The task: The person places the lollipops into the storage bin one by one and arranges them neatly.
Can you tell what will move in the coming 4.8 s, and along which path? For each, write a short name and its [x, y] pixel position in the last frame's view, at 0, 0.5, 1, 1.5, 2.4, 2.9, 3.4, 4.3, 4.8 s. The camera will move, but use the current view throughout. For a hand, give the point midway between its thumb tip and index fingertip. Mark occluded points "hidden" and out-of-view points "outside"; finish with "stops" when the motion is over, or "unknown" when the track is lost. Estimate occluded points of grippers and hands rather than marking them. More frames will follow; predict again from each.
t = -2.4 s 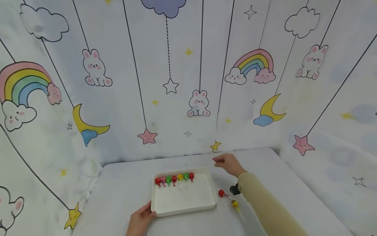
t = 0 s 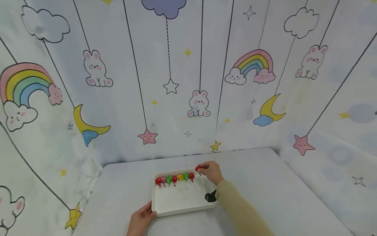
right hand: [199, 170] [197, 175] [198, 176] [198, 176] [198, 175] [198, 175] [201, 170] [235, 181] [235, 203]

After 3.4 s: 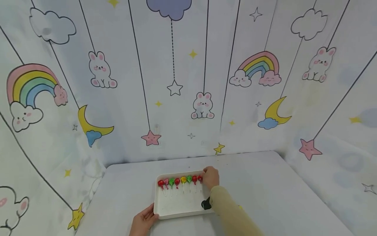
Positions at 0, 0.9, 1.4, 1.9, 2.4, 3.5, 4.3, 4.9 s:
yellow lollipop: [239, 209] [239, 209] [239, 209] [237, 208] [218, 179] hidden hidden hidden
right hand: [204, 173] [239, 185] [238, 208] [237, 207] [218, 179] [205, 178] [205, 178] [205, 175]

